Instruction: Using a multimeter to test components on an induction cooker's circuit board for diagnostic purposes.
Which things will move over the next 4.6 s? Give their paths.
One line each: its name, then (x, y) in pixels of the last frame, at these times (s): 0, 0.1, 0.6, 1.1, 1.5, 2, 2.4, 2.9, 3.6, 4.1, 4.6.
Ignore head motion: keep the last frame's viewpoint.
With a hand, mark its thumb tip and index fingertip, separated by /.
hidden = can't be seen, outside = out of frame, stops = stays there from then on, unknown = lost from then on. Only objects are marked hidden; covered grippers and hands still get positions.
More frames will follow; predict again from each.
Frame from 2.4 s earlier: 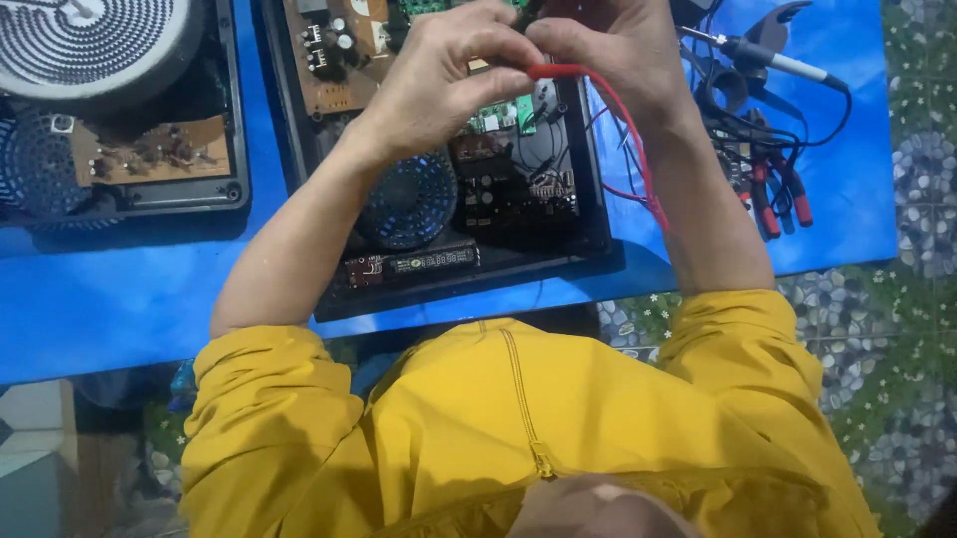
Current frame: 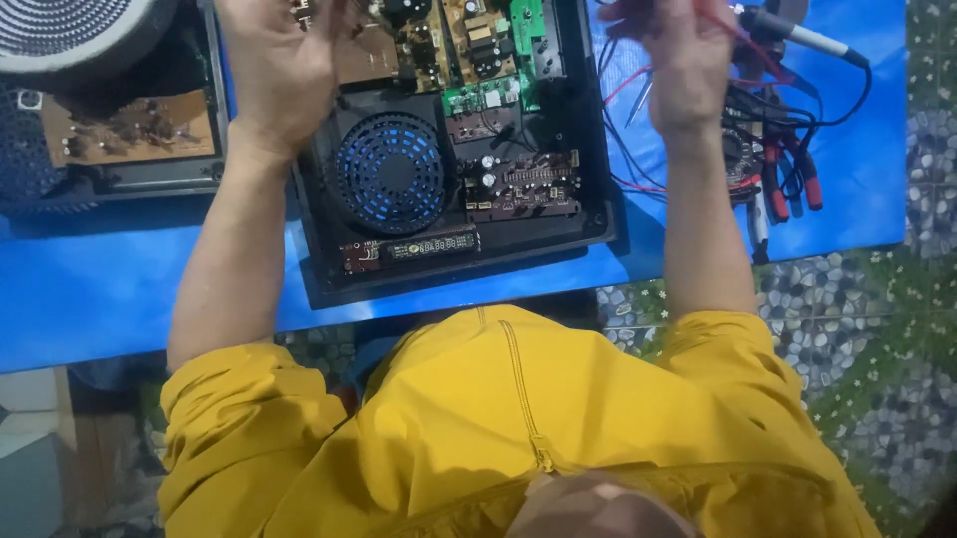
red multimeter probe: (721, 18) (764, 17) (679, 22) (605, 26) (553, 29) (545, 84) (524, 102) stops
black multimeter probe: hidden hidden hidden (339, 30) (413, 120) (404, 123) (417, 118) (432, 105) (433, 105) (442, 98) (440, 100)
right hand: outside outside outside (662, 2)/(644, 8) (567, 20)/(564, 19) (538, 85)/(537, 77) (515, 101)/(508, 98) stops

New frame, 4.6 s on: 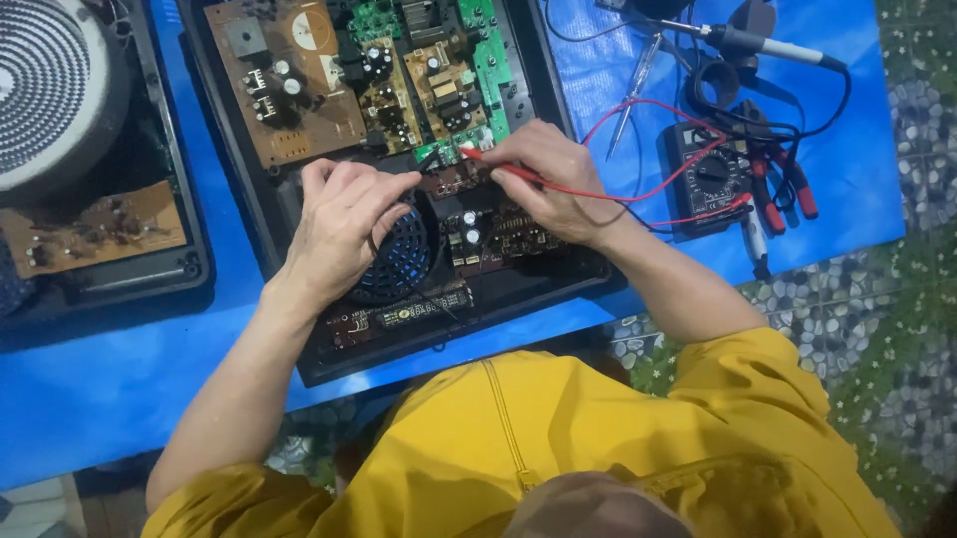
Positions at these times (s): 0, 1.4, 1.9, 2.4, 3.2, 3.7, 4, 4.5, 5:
red multimeter probe: (508, 167) (506, 162) (513, 160) (515, 158) (520, 129) (522, 136) (521, 137) (530, 143) (524, 154)
black multimeter probe: (419, 170) (417, 170) (417, 168) (418, 166) (415, 150) (407, 136) (406, 134) (395, 159) (389, 161)
left hand: (408, 206)/(419, 175) (407, 202)/(415, 177) (404, 200)/(414, 174) (405, 200)/(414, 174) (417, 165)/(415, 141) (412, 142)/(406, 125) (411, 141)/(405, 126) (412, 162)/(407, 146) (414, 171)/(413, 151)
right hand: (490, 169)/(481, 162) (492, 164)/(479, 155) (496, 161)/(485, 155) (501, 156)/(490, 152) (505, 122)/(494, 122) (502, 132)/(493, 131) (500, 135)/(492, 134) (518, 143)/(508, 139) (511, 153)/(504, 153)

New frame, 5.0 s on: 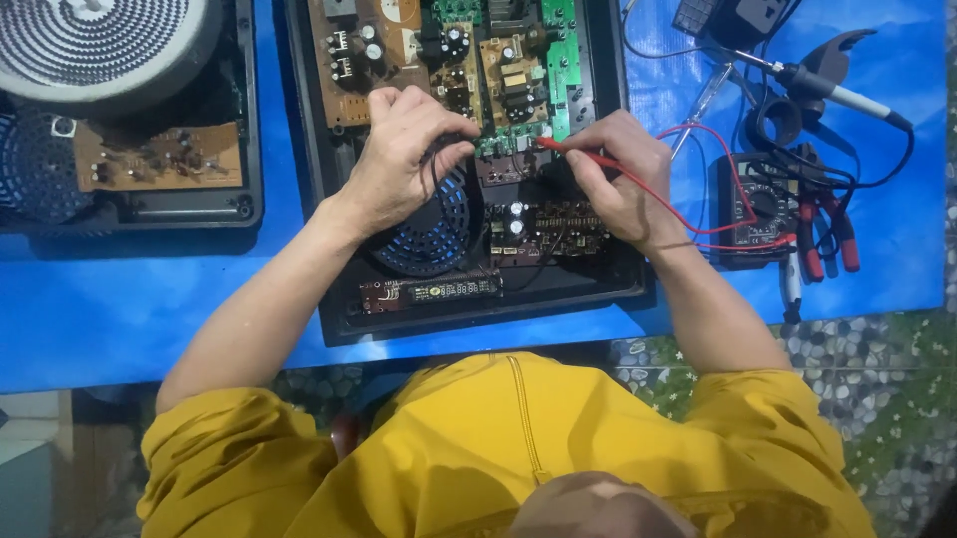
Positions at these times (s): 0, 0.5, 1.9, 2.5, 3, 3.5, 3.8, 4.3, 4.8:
right hand: (572, 151)/(564, 150) (572, 149)/(565, 150) (572, 150)/(564, 151) (568, 151)/(559, 149) (554, 159)/(549, 158) (555, 159)/(550, 152) (563, 152)/(555, 149) (567, 153)/(558, 150) (582, 136)/(572, 138)

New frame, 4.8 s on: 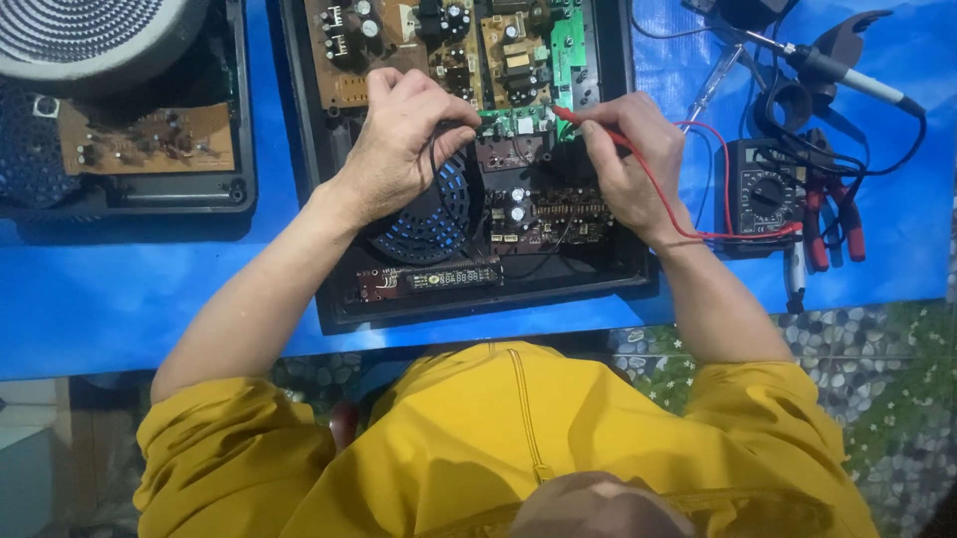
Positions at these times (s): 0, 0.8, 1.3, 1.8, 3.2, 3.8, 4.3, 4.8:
red multimeter probe: (600, 130) (593, 135) (582, 134) (580, 137) (561, 151) stops
black multimeter probe: (455, 123) (454, 122) (453, 123) (453, 123) (453, 128) (452, 128) (443, 108) (438, 106)
left hand: (476, 135)/(478, 123) (475, 138)/(479, 122) (475, 136)/(477, 123) (476, 137)/(478, 124) (473, 139)/(477, 129) (474, 141)/(475, 130) (463, 114)/(461, 103) (457, 110)/(456, 104)
right hand: (587, 118)/(576, 120) (582, 128)/(575, 129) (570, 131)/(561, 127) (568, 132)/(559, 131) (548, 153)/(540, 141) (547, 154)/(540, 143) (551, 148)/(541, 133) (553, 148)/(544, 134)

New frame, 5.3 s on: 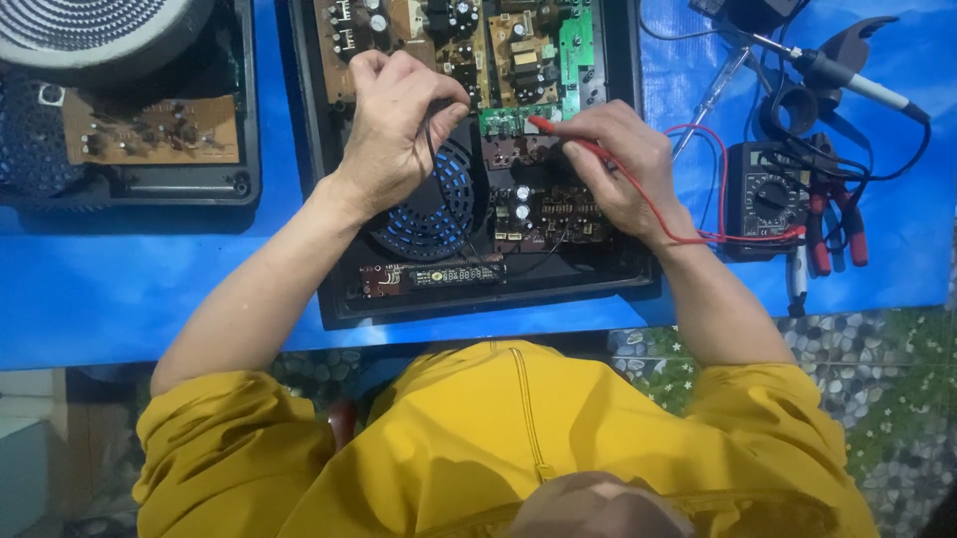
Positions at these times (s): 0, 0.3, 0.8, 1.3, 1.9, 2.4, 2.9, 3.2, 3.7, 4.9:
black multimeter probe: (447, 102) (456, 118) (462, 123) stops
left hand: (465, 106)/(465, 103) (477, 128)/(478, 119) (483, 135)/(481, 124) stops

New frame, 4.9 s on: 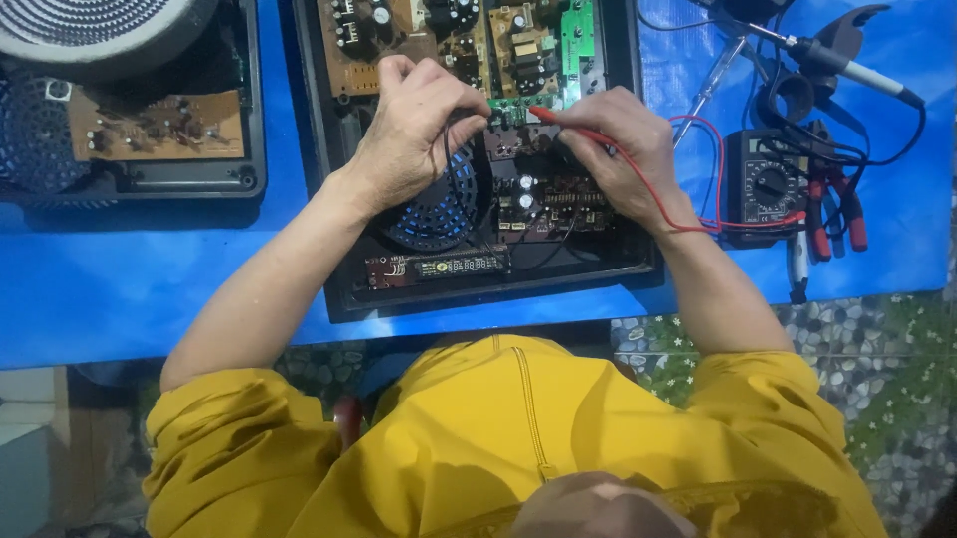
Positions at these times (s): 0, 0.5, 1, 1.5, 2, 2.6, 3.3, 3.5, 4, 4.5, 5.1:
red multimeter probe: (579, 129) (579, 128) (578, 129) (589, 124) (602, 123) (609, 126) (613, 130) (602, 123) (578, 128) (577, 128) (589, 124)
right hand: (564, 128)/(554, 120) (563, 126)/(553, 117) (561, 128)/(555, 118) (571, 124)/(564, 116) (588, 117)/(579, 116) (597, 116)/(590, 121) (599, 117)/(594, 129) (591, 115)/(581, 120) (557, 130)/(551, 121) (556, 129)/(547, 117) (570, 121)/(560, 120)

